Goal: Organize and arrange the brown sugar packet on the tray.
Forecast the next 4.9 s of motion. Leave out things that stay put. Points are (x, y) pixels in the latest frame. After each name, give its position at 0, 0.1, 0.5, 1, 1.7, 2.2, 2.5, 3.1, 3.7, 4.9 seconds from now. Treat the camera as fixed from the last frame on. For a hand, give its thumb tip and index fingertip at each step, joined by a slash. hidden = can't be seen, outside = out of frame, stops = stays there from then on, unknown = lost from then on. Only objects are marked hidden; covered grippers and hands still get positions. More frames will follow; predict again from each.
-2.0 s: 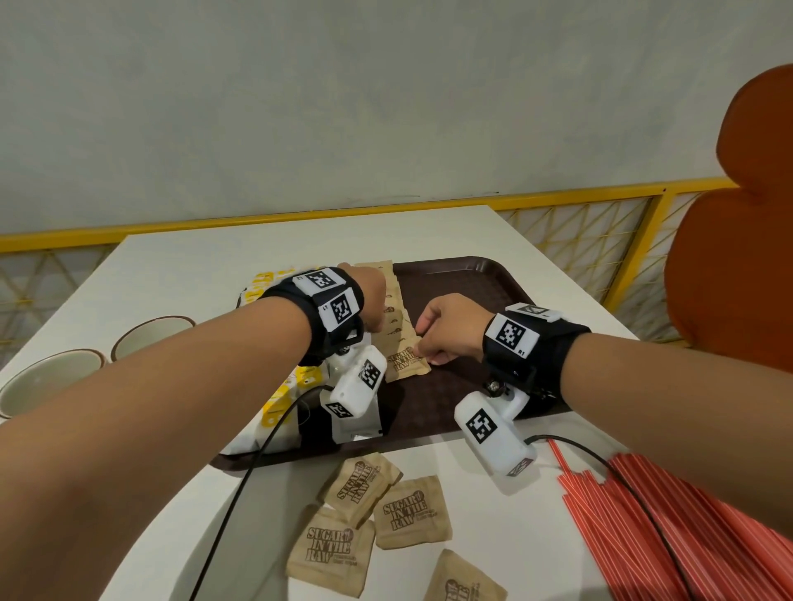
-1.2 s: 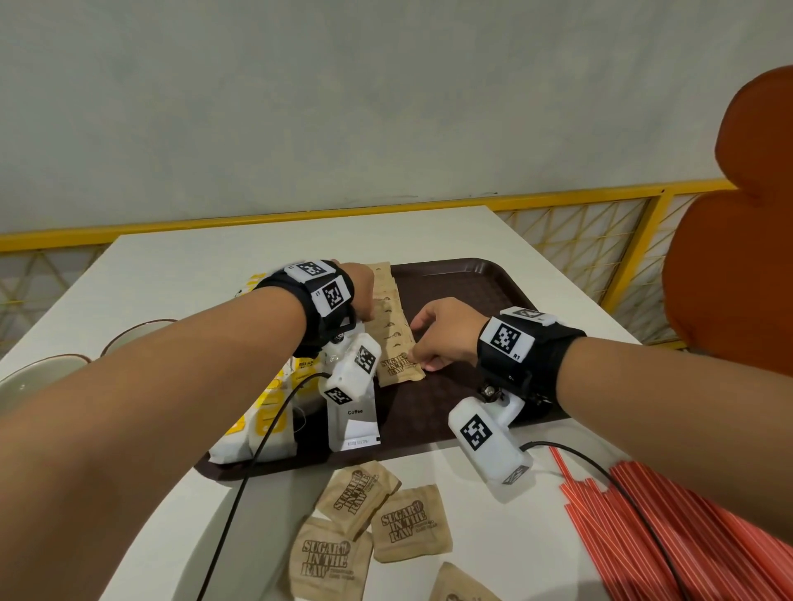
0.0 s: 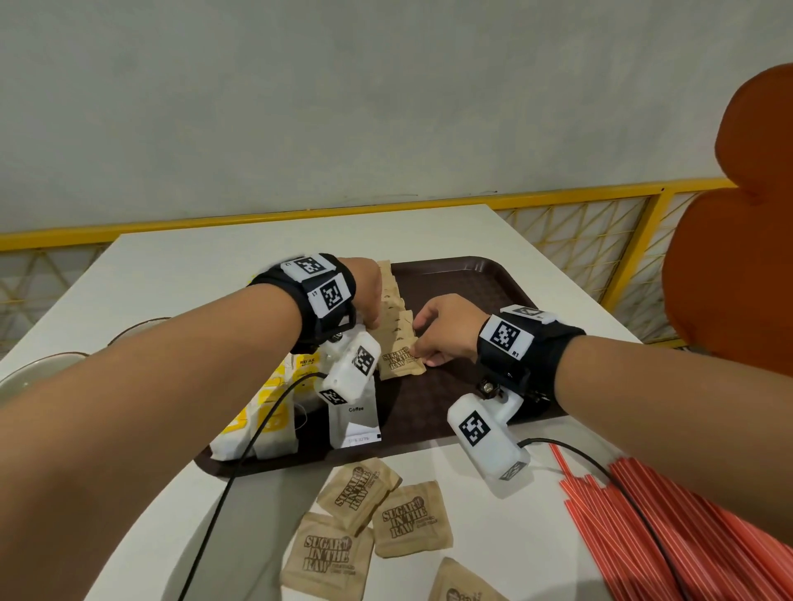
left hand: (378, 322)/(367, 312) (379, 327)/(369, 317) (381, 321)/(371, 311) (366, 293)/(366, 292) (354, 297)/(358, 297) (387, 330)/(378, 324) (388, 322)/(372, 323) (385, 321)/(374, 316) (385, 322)/(379, 316) (381, 315)/(382, 311)
right hand: (413, 357)/(413, 333) (414, 357)/(413, 333) (409, 355)/(415, 332) (417, 335)/(411, 315) (404, 348)/(411, 326) (406, 341)/(414, 325) (412, 337)/(416, 322) (404, 333)/(409, 317) (407, 339)/(410, 321) (405, 342)/(407, 320)

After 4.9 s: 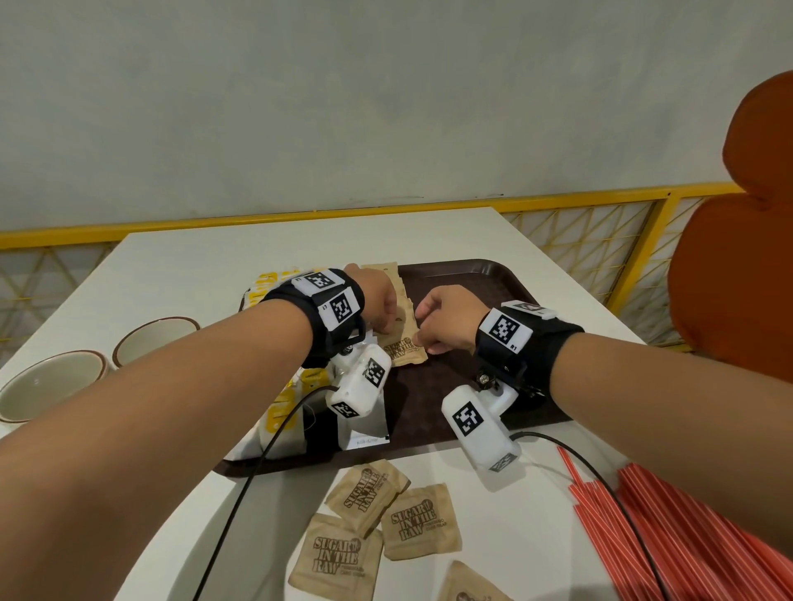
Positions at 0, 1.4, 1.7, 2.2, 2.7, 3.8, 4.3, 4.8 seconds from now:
left hand: (389, 317)/(389, 313) (366, 296)/(366, 297) (353, 296)/(349, 299) (348, 296)/(347, 298) (352, 290)/(350, 295) (386, 307)/(375, 302) stops
right hand: (413, 344)/(416, 322) (410, 320)/(405, 312) (411, 312)/(413, 310) (406, 310)/(407, 310) (412, 309)/(412, 313) (424, 309)/(420, 307) (414, 315)/(412, 307) (401, 326)/(418, 327)

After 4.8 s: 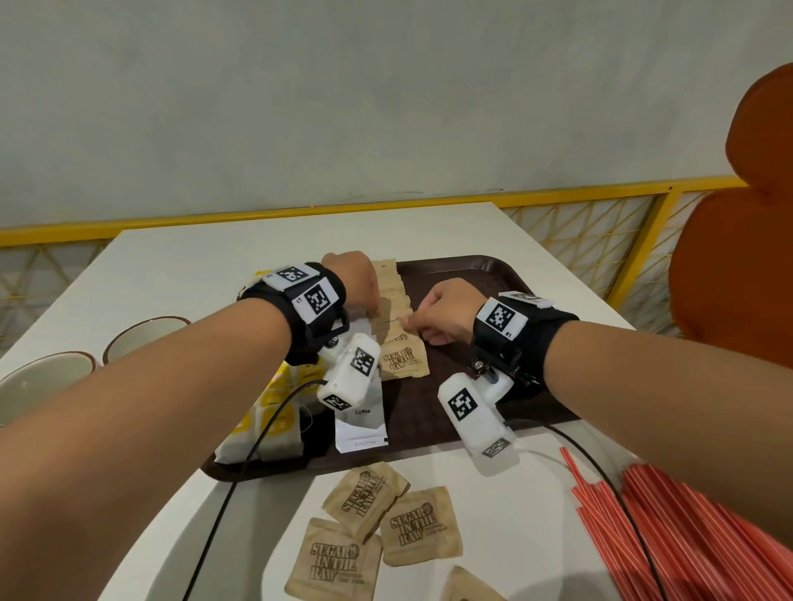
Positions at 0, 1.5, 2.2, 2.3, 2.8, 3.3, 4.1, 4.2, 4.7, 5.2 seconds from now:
brown sugar packet: (470, 587) (470, 587) (470, 587) (470, 587) (470, 587) (460, 595) (417, 454) (408, 431) (413, 399) (420, 402)
brown sugar packet: (420, 525) (420, 525) (420, 525) (420, 525) (420, 525) (420, 525) (390, 479) (419, 491) (405, 379) (412, 375)
brown sugar packet: (364, 496) (364, 496) (364, 496) (364, 496) (364, 496) (381, 489) (345, 547) (353, 494) (379, 401) (380, 411)
brown sugar packet: (335, 561) (335, 561) (335, 561) (335, 561) (335, 561) (353, 556) (363, 567) (368, 517) (363, 431) (361, 433)
left hand: (379, 308)/(370, 304) (381, 310)/(369, 305) (369, 281)/(376, 286) (341, 263)/(367, 262) (328, 255)/(356, 260) (323, 568)/(369, 506) (352, 590)/(345, 581) (354, 543)/(344, 541) (356, 447)/(387, 420) (343, 465)/(321, 381)
right hand: (400, 324)/(417, 325) (409, 339)/(427, 330) (409, 328)/(422, 333) (410, 308)/(415, 304) (408, 294)/(414, 276) outside (412, 523)/(421, 497) (386, 481)/(386, 481) (394, 413)/(383, 397) (400, 416)/(385, 396)

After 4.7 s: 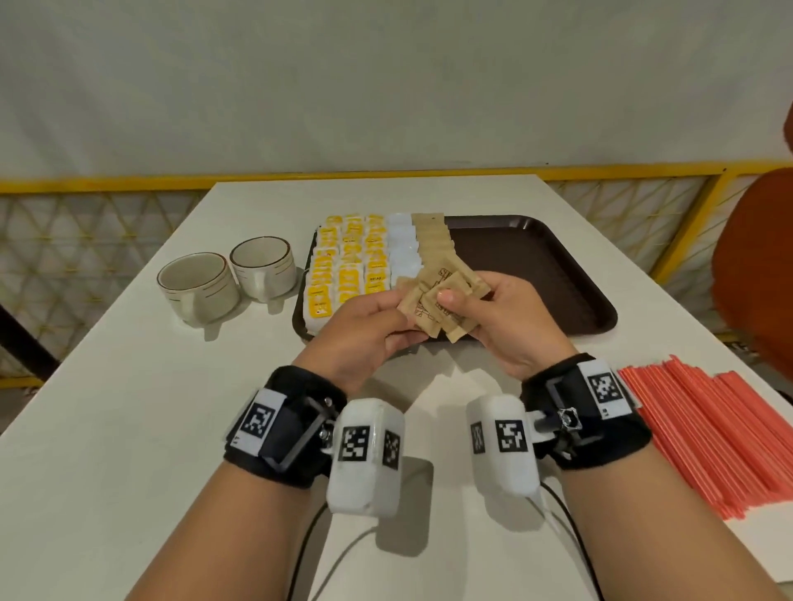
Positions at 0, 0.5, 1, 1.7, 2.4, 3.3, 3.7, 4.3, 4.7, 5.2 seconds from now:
brown sugar packet: (454, 304) (459, 308) (451, 309) (441, 310) (423, 333) (380, 328) (378, 317) (375, 316) (369, 340) (471, 269)
brown sugar packet: (430, 292) (430, 302) (419, 304) (410, 302) hidden hidden hidden hidden hidden hidden
brown sugar packet: (418, 310) (415, 316) (394, 290) (391, 297) (384, 336) hidden hidden hidden hidden hidden
left hand: (413, 315)/(437, 296) (403, 327)/(389, 276) (386, 305)/(398, 290) (375, 298)/(401, 288) (387, 281)/(414, 303) (342, 267)/(416, 301) (369, 270)/(407, 292) (337, 258)/(403, 301) (346, 265)/(406, 311) (416, 248)/(429, 260)
right hand: (442, 295)/(435, 285) (446, 297)/(435, 289) (438, 296)/(431, 282) (428, 298)/(430, 288) (404, 333)/(410, 314) (371, 373)/(354, 286) (356, 351)/(354, 296) (378, 310)/(373, 296) (376, 328)/(369, 325) (481, 272)/(479, 261)

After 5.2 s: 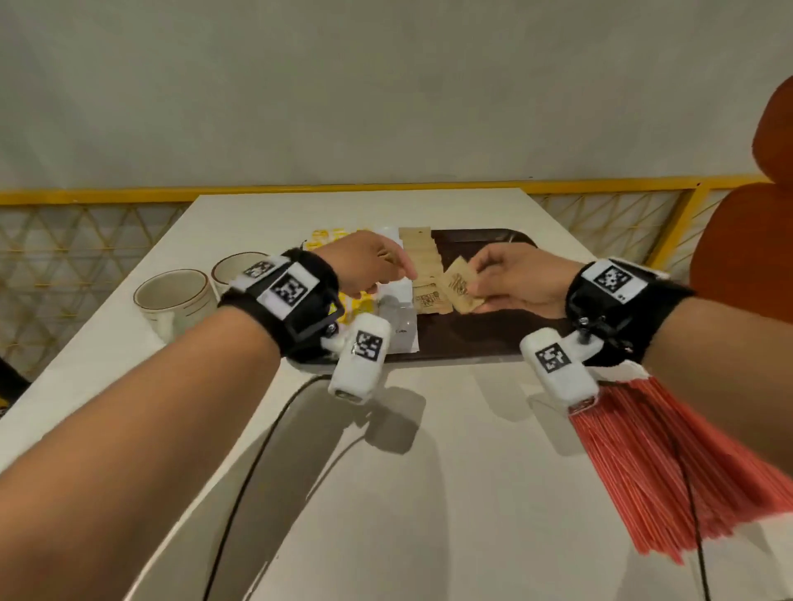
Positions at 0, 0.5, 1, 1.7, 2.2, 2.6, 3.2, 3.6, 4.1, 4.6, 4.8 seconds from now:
brown sugar packet: (460, 285) (441, 308) (440, 303) (438, 312) stops
brown sugar packet: hidden hidden hidden hidden (440, 249) (454, 302) (448, 328) (446, 330) stops
left hand: (403, 265)/(418, 277) (423, 281)/(425, 288) (420, 278)/(422, 284) (431, 268)/(437, 273) (444, 226)/(457, 219) (433, 288)/(439, 291) (433, 303)/(428, 305) (430, 303)/(431, 302) (402, 265)/(420, 255) (405, 308)/(401, 293) (404, 307)/(396, 297)
right hand: (469, 288)/(467, 277) (442, 300)/(436, 291) (450, 304)/(444, 284) (451, 312)/(446, 289) (441, 249)/(436, 247) (457, 306)/(456, 299) (457, 330)/(463, 313) (457, 329)/(466, 317) (464, 316)/(470, 308) (460, 327)/(464, 315) (460, 332)/(464, 319)

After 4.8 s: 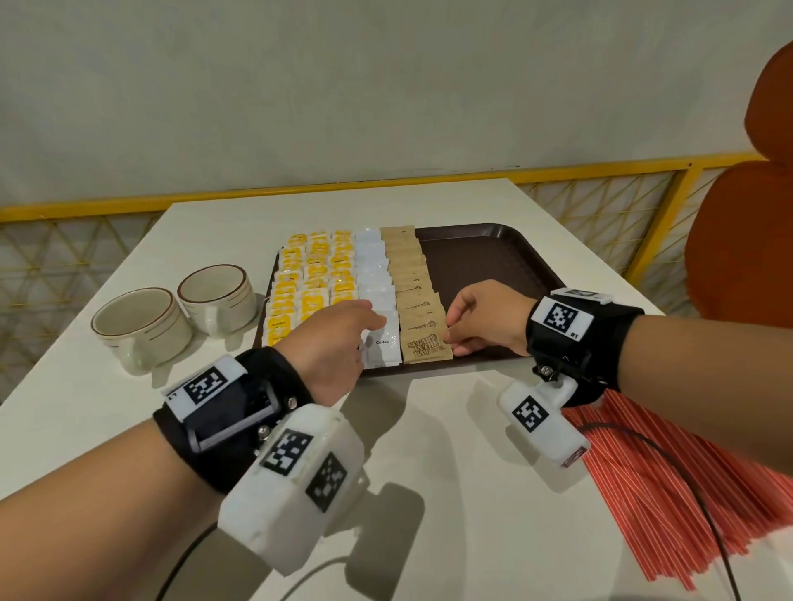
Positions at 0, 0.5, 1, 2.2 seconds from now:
left hand: (383, 320)/(376, 307) (384, 332)/(371, 320) (387, 335)/(371, 320) (378, 304)/(387, 289)
right hand: (446, 340)/(450, 326) (443, 321)/(450, 319) (447, 322)/(446, 318) (441, 296)/(440, 286)

